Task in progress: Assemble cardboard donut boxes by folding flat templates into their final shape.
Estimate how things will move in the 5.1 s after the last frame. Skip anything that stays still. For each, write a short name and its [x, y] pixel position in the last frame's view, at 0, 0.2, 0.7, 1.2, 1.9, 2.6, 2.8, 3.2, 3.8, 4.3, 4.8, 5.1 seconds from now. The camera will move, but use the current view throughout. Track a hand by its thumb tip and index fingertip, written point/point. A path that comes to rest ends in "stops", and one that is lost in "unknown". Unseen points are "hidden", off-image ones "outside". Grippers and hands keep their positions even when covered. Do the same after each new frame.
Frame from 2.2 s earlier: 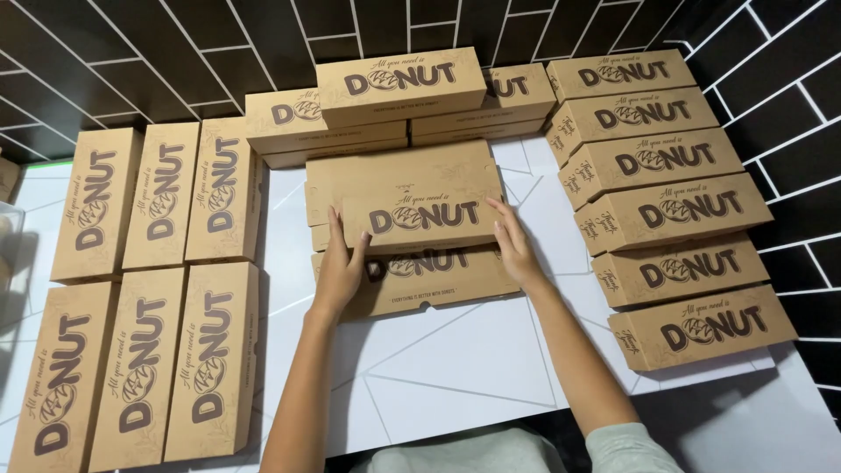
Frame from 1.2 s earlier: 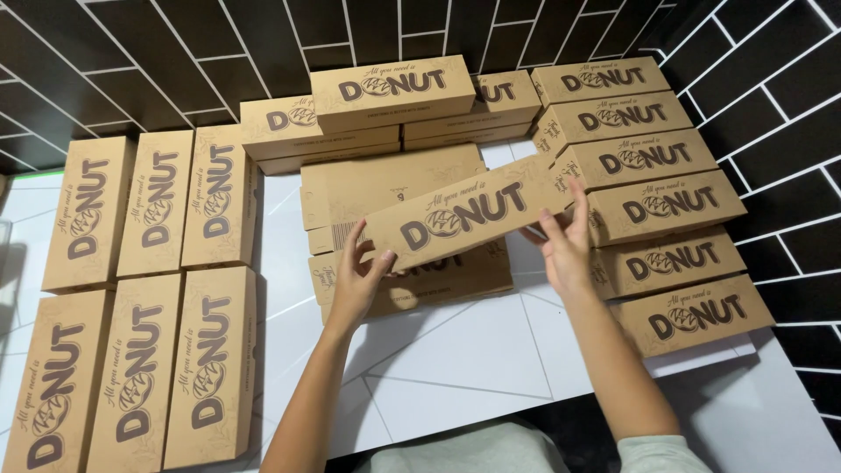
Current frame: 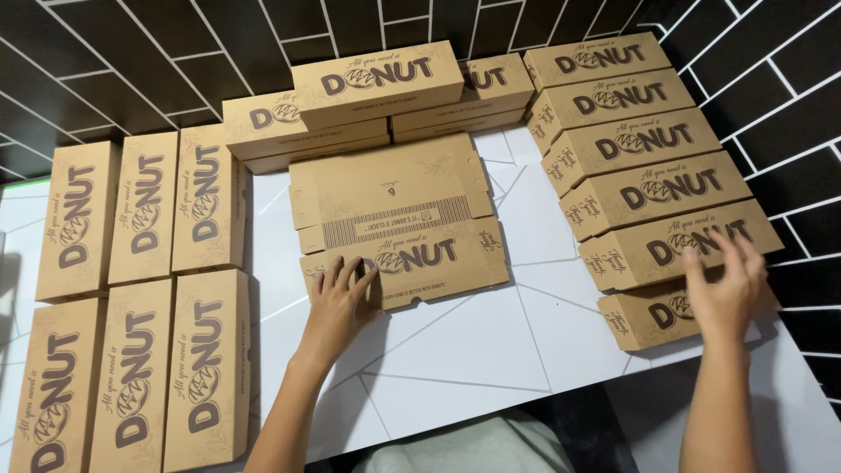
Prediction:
foldable cardboard donut box template: [397, 221] [397, 221] [397, 221] [390, 223] [391, 218] [414, 239] [418, 271] [396, 232] [387, 222] [392, 222] [390, 218] [388, 213]
left hand: [379, 312]/[375, 270] [377, 313]/[372, 272] [375, 311]/[368, 275] [373, 306]/[367, 278] [338, 316]/[322, 276] [249, 228]/[251, 242] [290, 214]/[289, 228] [304, 219]/[278, 198] [373, 299]/[378, 281] [307, 293]/[295, 268] [328, 299]/[324, 278] [324, 292]/[320, 271]
right hand: [687, 252]/[705, 233] [676, 234]/[673, 232] [435, 299]/[430, 276] [436, 298]/[433, 276] [501, 232]/[479, 221] [576, 170]/[569, 172] [508, 164]/[501, 161] [471, 156]/[468, 154] [438, 296]/[435, 275] [497, 263]/[492, 237] [488, 263]/[492, 255] [487, 250]/[489, 237]

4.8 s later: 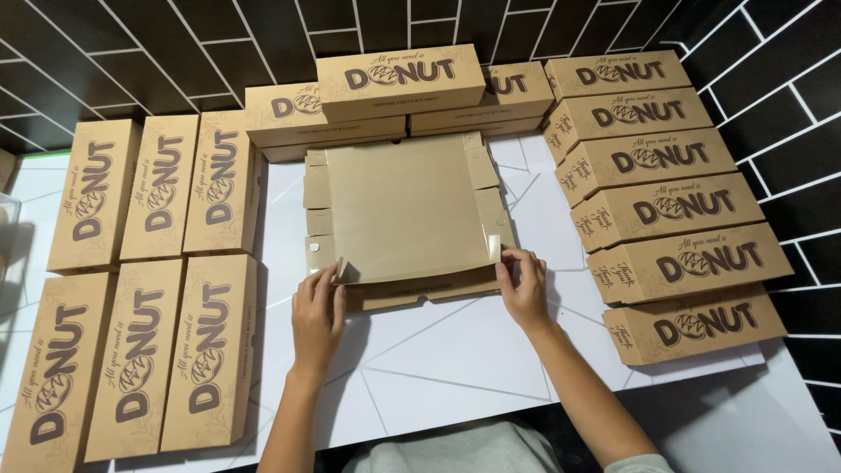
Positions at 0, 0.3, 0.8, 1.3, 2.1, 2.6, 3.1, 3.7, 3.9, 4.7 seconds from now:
foldable cardboard donut box template: [405, 213] [404, 207] [401, 206] [399, 210] [400, 211] [398, 209] [397, 209] [421, 206] stops
left hand: [340, 287]/[337, 267] [336, 281]/[334, 259] [372, 279]/[378, 260] [481, 262]/[493, 240] [478, 260]/[488, 237] [481, 259]/[489, 243] [481, 261]/[488, 241] [322, 272]/[316, 268] [335, 267]/[325, 257] [346, 264]/[353, 268]
right hand: [500, 265]/[504, 257] [499, 251]/[503, 239] [498, 252]/[497, 243] [500, 256]/[496, 244] [500, 237]/[496, 241] [500, 234]/[494, 243] [490, 244]/[501, 246] [467, 245]/[482, 256] [392, 285]/[376, 272] [370, 280]/[354, 257]

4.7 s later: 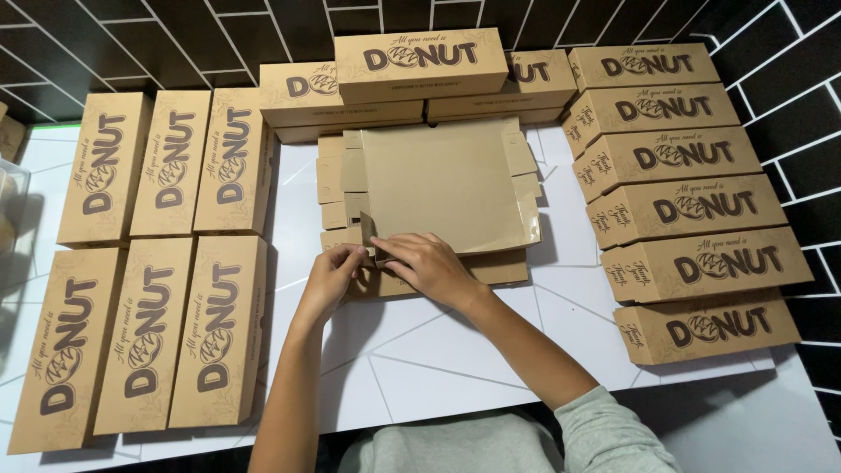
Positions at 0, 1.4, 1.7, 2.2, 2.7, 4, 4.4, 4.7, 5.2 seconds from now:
foldable cardboard donut box template: [442, 192] [425, 196] [428, 195] [426, 195] [425, 198] [421, 213] [425, 216] [426, 215] [423, 193]
left hand: [364, 247]/[369, 252] [325, 193]/[338, 205] [345, 194]/[354, 208] [362, 196]/[316, 180] [351, 190]/[339, 192] [340, 202]/[341, 199] [336, 187]/[358, 186] [364, 196]/[366, 186] [347, 190]/[353, 209]
right hand: [388, 265]/[373, 240] [546, 186]/[518, 197] [532, 183]/[498, 199] [488, 188]/[521, 177] [493, 182]/[523, 168] [499, 178]/[501, 177] [502, 181]/[493, 177] [482, 183]/[481, 175] [504, 180]/[506, 195]

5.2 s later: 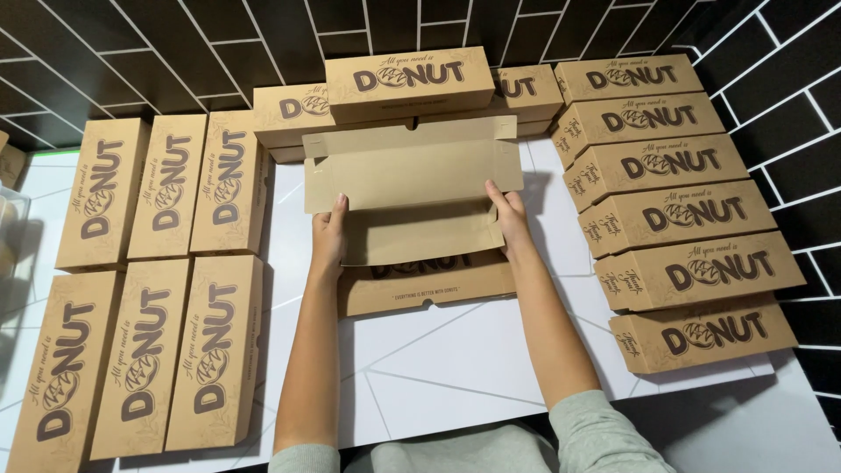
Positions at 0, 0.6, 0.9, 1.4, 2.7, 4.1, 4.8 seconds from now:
foldable cardboard donut box template: [417, 201] [388, 194] [395, 198] [395, 203] [376, 203] [381, 200] [415, 200]
left hand: [341, 201]/[348, 219] [315, 198]/[319, 209] [320, 204]/[318, 201] [326, 218]/[318, 223] [449, 214]/[452, 201] [451, 224]/[460, 204] [332, 213]/[328, 222]
right hand: [494, 186]/[498, 201] [471, 196]/[468, 187] [468, 189]/[469, 188] [464, 200]/[472, 192] [460, 201]/[464, 201] [458, 206]/[466, 195] [490, 207]/[500, 188]

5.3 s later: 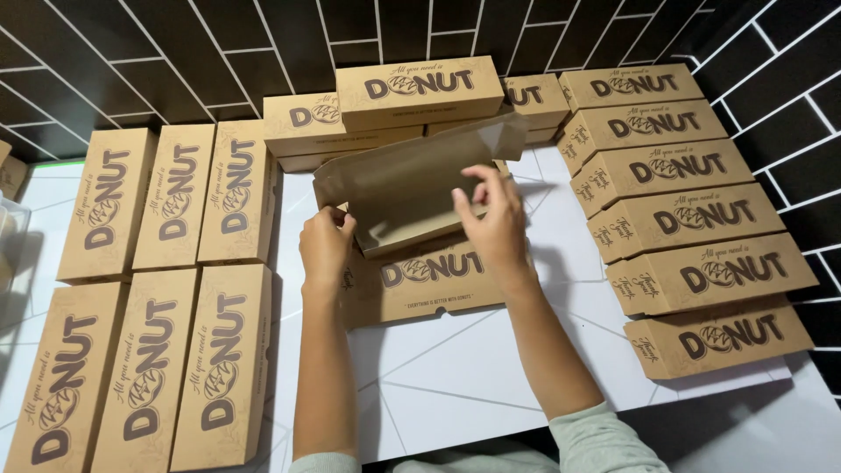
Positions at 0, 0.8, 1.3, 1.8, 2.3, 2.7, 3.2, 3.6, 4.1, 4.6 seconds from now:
foldable cardboard donut box template: [419, 188] [438, 204] [441, 201] [442, 207] [443, 205] [410, 180] [408, 183] [408, 180] [350, 176] [335, 174]
left hand: [346, 220]/[343, 220] [358, 217]/[353, 209] [369, 199]/[355, 197] [366, 207]/[357, 198] [374, 207]/[363, 191] [326, 205]/[322, 195] [324, 210]/[317, 203] [328, 205]/[314, 194] [409, 189]/[388, 154] [411, 195]/[390, 196]
right hand: [459, 190]/[467, 172] [379, 213]/[372, 200] [408, 245]/[402, 222] [391, 233]/[400, 222] [392, 242]/[411, 240] [489, 155]/[500, 122] [502, 152]/[509, 171] [509, 141]/[512, 161] [442, 179]/[438, 168] [429, 189]/[417, 179]

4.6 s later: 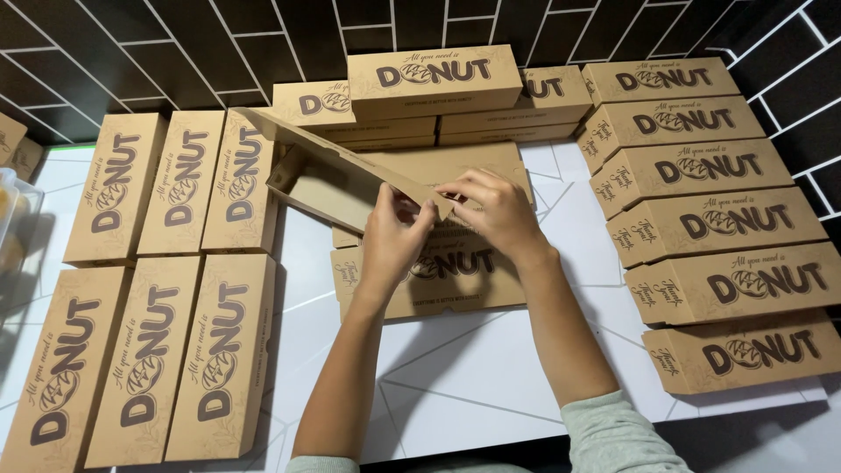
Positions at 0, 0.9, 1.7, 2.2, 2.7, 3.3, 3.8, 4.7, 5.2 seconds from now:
foldable cardboard donut box template: [355, 180] [356, 181] [364, 181] [440, 190] [484, 180] [495, 183] [500, 183] [441, 198] [445, 200]
left hand: [432, 204]/[410, 204] [441, 209]/[433, 204] [447, 220]/[453, 190] [328, 201]/[322, 156] [398, 200]/[403, 182] [408, 202]/[413, 190] [427, 208]/[424, 194] [344, 194]/[340, 170] [346, 198]/[345, 170]
right hand: [451, 198]/[439, 188] [455, 213]/[452, 197] [445, 209]/[465, 206] [543, 163]/[548, 151] [441, 189]/[435, 201] [439, 197]/[442, 191] [442, 197]/[441, 187] [505, 182]/[521, 135] [542, 183]/[525, 146]

